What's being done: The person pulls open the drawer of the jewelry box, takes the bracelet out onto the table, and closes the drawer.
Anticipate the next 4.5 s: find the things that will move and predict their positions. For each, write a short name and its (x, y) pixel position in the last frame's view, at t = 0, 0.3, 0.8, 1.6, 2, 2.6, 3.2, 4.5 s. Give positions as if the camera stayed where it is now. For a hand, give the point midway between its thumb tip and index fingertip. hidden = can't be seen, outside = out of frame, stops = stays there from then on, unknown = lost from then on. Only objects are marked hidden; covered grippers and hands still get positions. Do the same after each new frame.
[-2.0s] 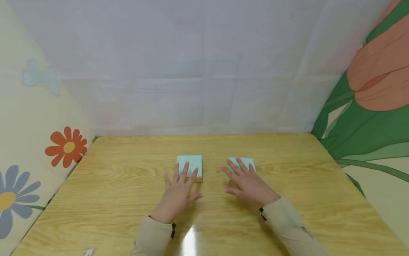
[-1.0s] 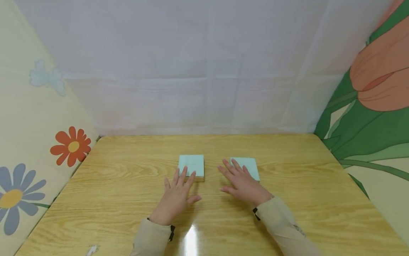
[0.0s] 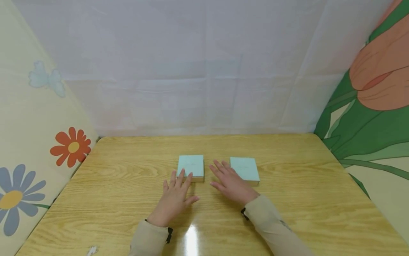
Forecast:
right hand: (212, 176) (209, 176) (204, 174) (201, 171) (199, 170) (197, 168) stops

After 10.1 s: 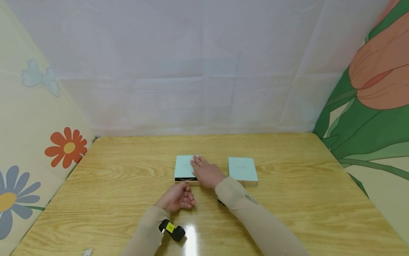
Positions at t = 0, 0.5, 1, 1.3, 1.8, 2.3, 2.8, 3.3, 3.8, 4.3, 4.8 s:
left hand: (189, 190) (189, 191) (189, 191) (189, 192) (189, 193) (188, 195) (189, 196) (188, 197) (189, 199) stops

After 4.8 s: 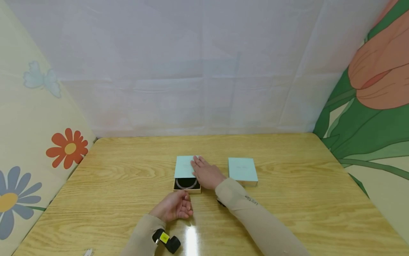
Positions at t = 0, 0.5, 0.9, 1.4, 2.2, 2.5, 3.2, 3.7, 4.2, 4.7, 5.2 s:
left hand: (188, 201) (188, 202) (187, 202) (188, 202) (187, 203) (187, 204) (188, 207) (188, 208) (186, 197) (194, 191) (197, 190)

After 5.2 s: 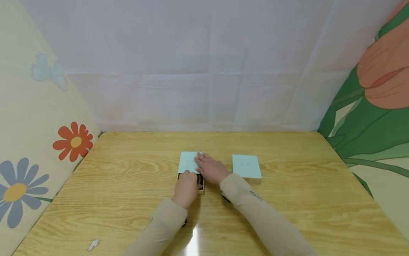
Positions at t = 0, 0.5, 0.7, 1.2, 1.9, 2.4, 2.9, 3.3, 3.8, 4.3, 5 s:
pale pink bangle bracelet: (194, 180) (193, 180) (193, 180) (191, 180) (189, 180) (187, 180) (186, 181) (183, 179) (180, 178) (174, 177) (169, 175)
left hand: (200, 186) (198, 188) (197, 188) (194, 191) (193, 184) (190, 181) (188, 179) (183, 176) (177, 173) (169, 172) (161, 173)

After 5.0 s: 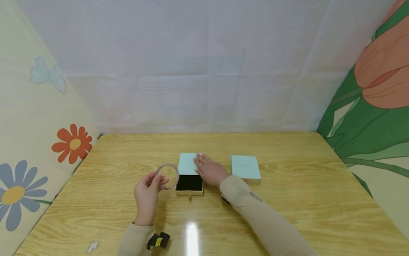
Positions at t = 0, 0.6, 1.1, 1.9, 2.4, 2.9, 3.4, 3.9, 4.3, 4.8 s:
pale pink bangle bracelet: (168, 176) (163, 176) (161, 178) (161, 184) stops
left hand: (160, 174) (154, 174) (154, 176) (155, 181) (154, 182) (153, 187) (152, 191) (152, 194) (152, 195) (149, 190)

